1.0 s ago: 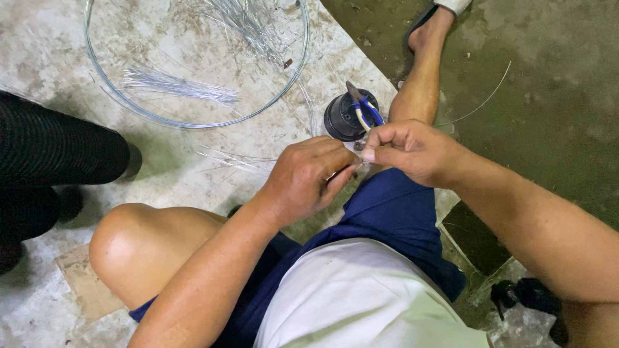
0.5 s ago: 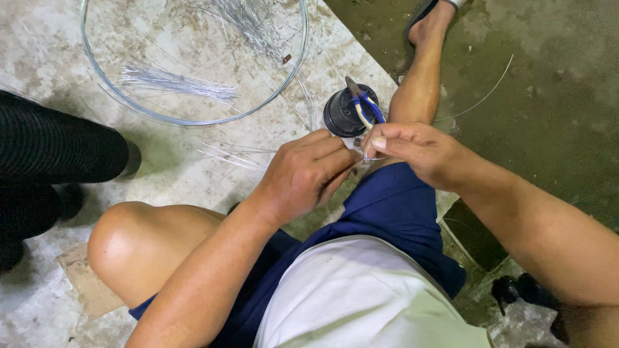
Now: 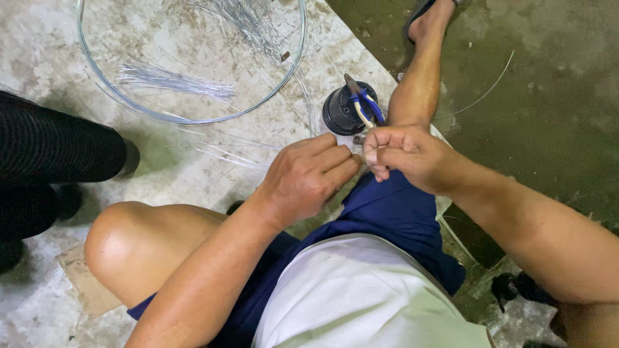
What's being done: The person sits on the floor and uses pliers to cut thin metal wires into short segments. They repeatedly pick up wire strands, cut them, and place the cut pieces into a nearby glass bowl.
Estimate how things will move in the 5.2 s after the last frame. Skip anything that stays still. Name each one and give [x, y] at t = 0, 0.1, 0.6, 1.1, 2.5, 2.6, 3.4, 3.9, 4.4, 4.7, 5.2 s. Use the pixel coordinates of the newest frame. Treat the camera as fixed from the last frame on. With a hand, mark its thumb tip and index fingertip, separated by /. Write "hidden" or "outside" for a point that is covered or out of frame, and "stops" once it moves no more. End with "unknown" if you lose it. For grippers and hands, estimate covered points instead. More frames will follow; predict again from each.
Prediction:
blue and white handled pliers: [362, 99] [362, 99] [362, 99] [362, 99] [355, 102] [354, 104] [317, 138] [319, 140] stops
bunch of long thin wires with hooked end: [263, 146] [265, 148] [261, 148] [273, 133] [333, 53] [328, 52] [333, 61] [341, 67] stops
left hand: [352, 175]/[349, 171] [355, 177]/[351, 173] [351, 183]/[349, 177] [353, 165]/[360, 147] [309, 131]/[309, 124] [302, 128]/[303, 122] [290, 124]/[293, 113] [294, 129]/[295, 116] [293, 127]/[292, 119] stops
right hand: [374, 159]/[372, 164] [373, 159]/[371, 165] [375, 161]/[374, 166] [377, 152]/[375, 157] [359, 128]/[373, 107] [361, 128]/[375, 109] [336, 154]/[336, 142] [336, 155]/[343, 147] [336, 156]/[340, 149] [336, 155]/[342, 148] [339, 156]/[348, 150]

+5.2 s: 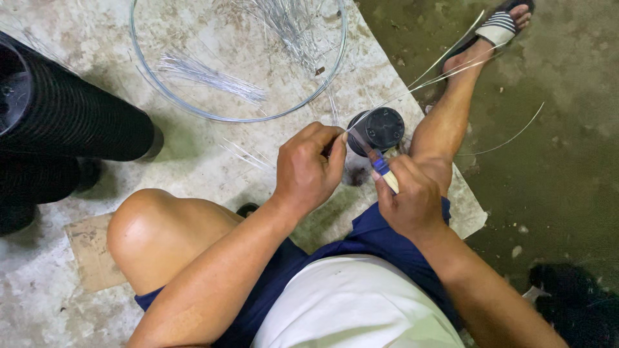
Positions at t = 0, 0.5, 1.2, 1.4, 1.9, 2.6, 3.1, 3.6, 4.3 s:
bunch of long thin wires with hooked end: [400, 95] [405, 91] [412, 96] [412, 95] [406, 91] [403, 90] [396, 82] [391, 82] [389, 74]
left hand: [343, 140]/[342, 138] [348, 139]/[351, 142] [351, 140]/[355, 146] [351, 140]/[356, 146] [357, 136]/[364, 143] [356, 144]/[352, 136] [354, 143]/[352, 131] [353, 137]/[351, 133] [352, 133]/[355, 138]
right hand: [377, 175]/[386, 171] [373, 179]/[370, 170] [376, 180]/[378, 167] [377, 180]/[378, 168] [381, 176]/[383, 169] [376, 178]/[378, 171] [376, 181]/[371, 171] [375, 176]/[376, 168] [375, 179]/[370, 168]

